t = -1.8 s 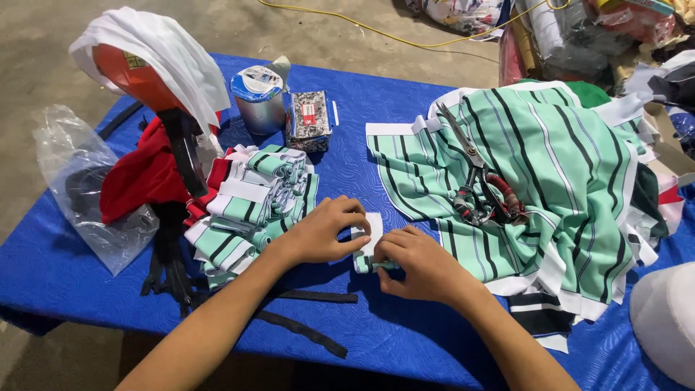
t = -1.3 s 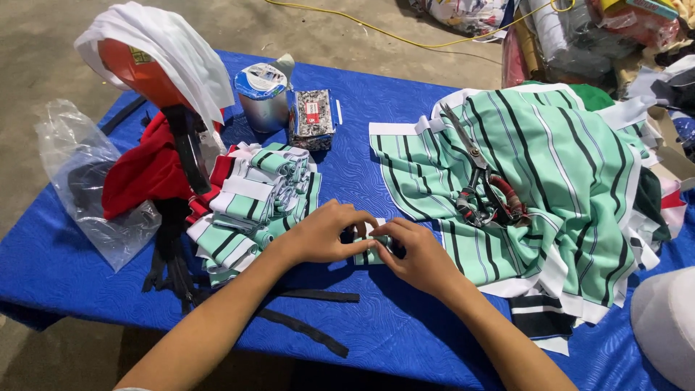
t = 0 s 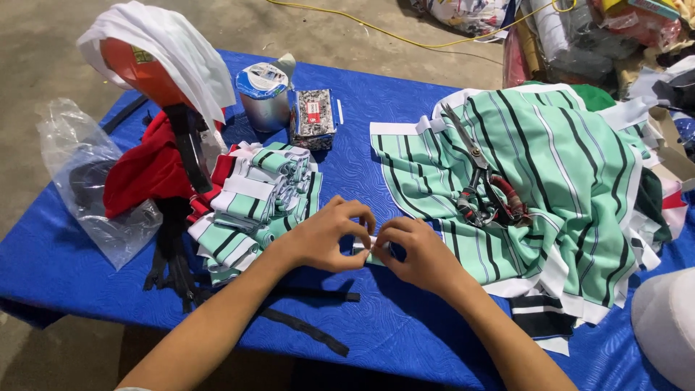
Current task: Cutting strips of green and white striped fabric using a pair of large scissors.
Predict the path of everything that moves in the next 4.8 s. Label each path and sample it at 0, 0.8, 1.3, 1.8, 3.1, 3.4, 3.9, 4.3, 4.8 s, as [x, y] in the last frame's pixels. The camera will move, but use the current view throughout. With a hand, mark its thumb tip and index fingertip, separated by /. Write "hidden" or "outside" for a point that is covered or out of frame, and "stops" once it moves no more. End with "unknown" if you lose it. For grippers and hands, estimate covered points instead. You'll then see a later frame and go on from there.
small folded green striped fabric strip: [367, 249] [244, 212] [228, 239] stops
large scissors with cloth-wrapped handles: [482, 167] [482, 167] [482, 167] [502, 177] [513, 152] [525, 158] [526, 147] [475, 207] [466, 229]
large green and white striped fabric: [534, 190] [534, 190] [534, 190] [560, 200] [552, 185] [542, 184] [539, 180] stops
left hand: [371, 256]/[364, 253] [547, 227]/[529, 206] [467, 199]/[451, 192] [455, 209]/[436, 163] [429, 228]/[416, 184] [430, 215]/[425, 172] [386, 211]/[359, 189] [408, 164]/[401, 154] [416, 102]/[413, 96]
right hand: [378, 251]/[375, 248] [251, 204]/[248, 198] [293, 243]/[298, 199] [486, 208]/[510, 206] [509, 177]/[476, 176] [523, 163]/[483, 171] [525, 167]/[486, 179] [517, 224]/[462, 255] [484, 241]/[426, 277]

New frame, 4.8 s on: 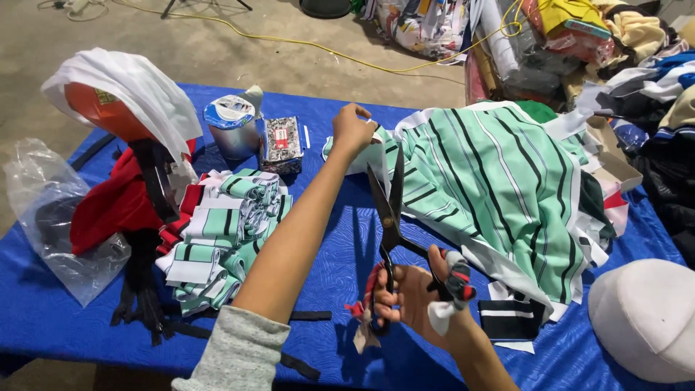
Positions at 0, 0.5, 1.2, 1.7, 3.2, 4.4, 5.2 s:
large scissors with cloth-wrapped handles: [390, 231] [397, 241] [382, 253] [389, 256] [391, 256] [397, 261] [391, 263]
large green and white striped fabric: [480, 187] [477, 185] [470, 184] [472, 180] [456, 177] [463, 177] [454, 177]
left hand: [374, 123]/[371, 118] [362, 181]/[353, 165] [334, 173]/[349, 163] [425, 180]/[402, 186] [349, 198]/[328, 217] [426, 187]/[403, 170] [361, 232]/[356, 220]
right hand: [433, 245]/[386, 284] [424, 265]/[401, 295] [405, 272]/[403, 306] [407, 270]/[401, 307] [410, 268]/[405, 311] [410, 274]/[406, 314] [408, 274]/[403, 319]

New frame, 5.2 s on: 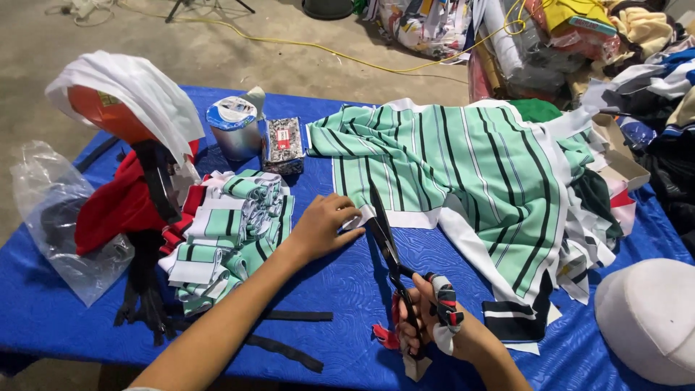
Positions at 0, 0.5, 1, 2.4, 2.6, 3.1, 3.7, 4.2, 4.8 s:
large scissors with cloth-wrapped handles: [392, 263] [384, 262] [380, 264] [377, 267] [375, 267] [376, 267] [373, 264] [372, 261] [372, 257]
large green and white striped fabric: [457, 176] [451, 173] [446, 172] [440, 173] [438, 173] stops
left hand: [363, 232]/[358, 220] [357, 221]/[353, 221] [351, 218]/[353, 220] stops
right hand: [410, 275]/[404, 320] [400, 271]/[393, 320] [387, 280]/[395, 331] [385, 273]/[385, 327] [381, 277]/[386, 332] [389, 277]/[388, 326] [378, 280]/[382, 324] [379, 274]/[379, 319] [376, 272]/[380, 317]

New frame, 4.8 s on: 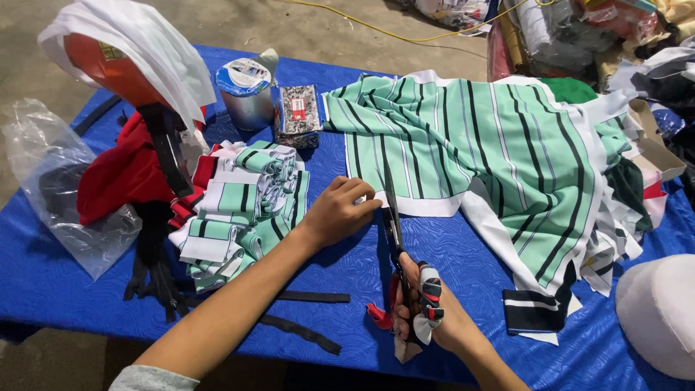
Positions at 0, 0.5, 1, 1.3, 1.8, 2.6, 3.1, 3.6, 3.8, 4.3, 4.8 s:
left hand: [371, 203]/[377, 206] [372, 205]/[378, 207] [380, 210]/[377, 204] [373, 192]/[342, 181] [378, 190]/[351, 177] [366, 195]/[378, 183] [366, 198]/[372, 173] stops
right hand: [401, 258]/[404, 304] [403, 252]/[406, 302] [407, 242]/[403, 286] [408, 246]/[407, 293] [408, 248]/[405, 292] [406, 248]/[405, 295] [400, 249]/[410, 299] [404, 250]/[412, 296] [405, 251]/[413, 297] [406, 247]/[411, 297] [404, 248]/[410, 291]

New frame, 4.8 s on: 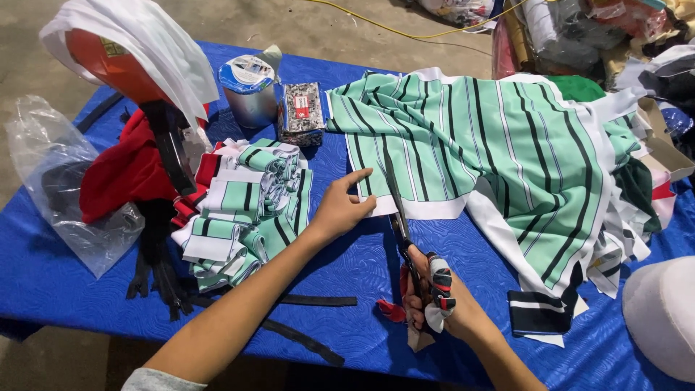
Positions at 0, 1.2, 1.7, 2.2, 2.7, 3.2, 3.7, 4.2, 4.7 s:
large scissors with cloth-wrapped handles: [403, 234] [402, 227] [402, 223] [402, 220] [401, 218] [401, 214] [400, 211] [398, 207] [398, 204]
right hand: [410, 248]/[415, 292] [413, 240]/[417, 288] [414, 237]/[417, 286] [412, 234]/[416, 281] [416, 231]/[414, 276] [410, 226]/[413, 269] [413, 224]/[416, 268] [409, 224]/[413, 269] [409, 219]/[411, 265]

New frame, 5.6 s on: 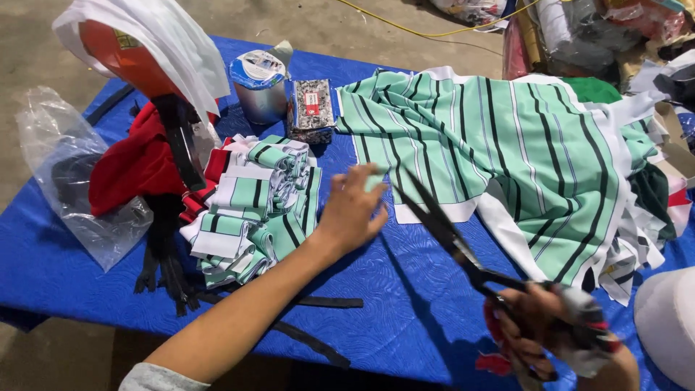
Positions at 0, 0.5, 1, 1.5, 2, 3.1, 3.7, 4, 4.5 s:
large scissors with cloth-wrapped handles: [467, 261] [467, 181] [457, 258] [437, 236] [428, 226] [436, 226] stops
left hand: [384, 211]/[387, 189] [394, 198]/[379, 172] [383, 190]/[383, 185] [388, 193]/[389, 189] [387, 192]/[387, 191] [386, 197]/[389, 196] stops
right hand: [524, 284]/[515, 334] [523, 193]/[482, 238] [496, 272]/[493, 321] [464, 247]/[468, 296] [443, 245]/[445, 280] [447, 249]/[465, 285] [444, 255]/[468, 290] stops

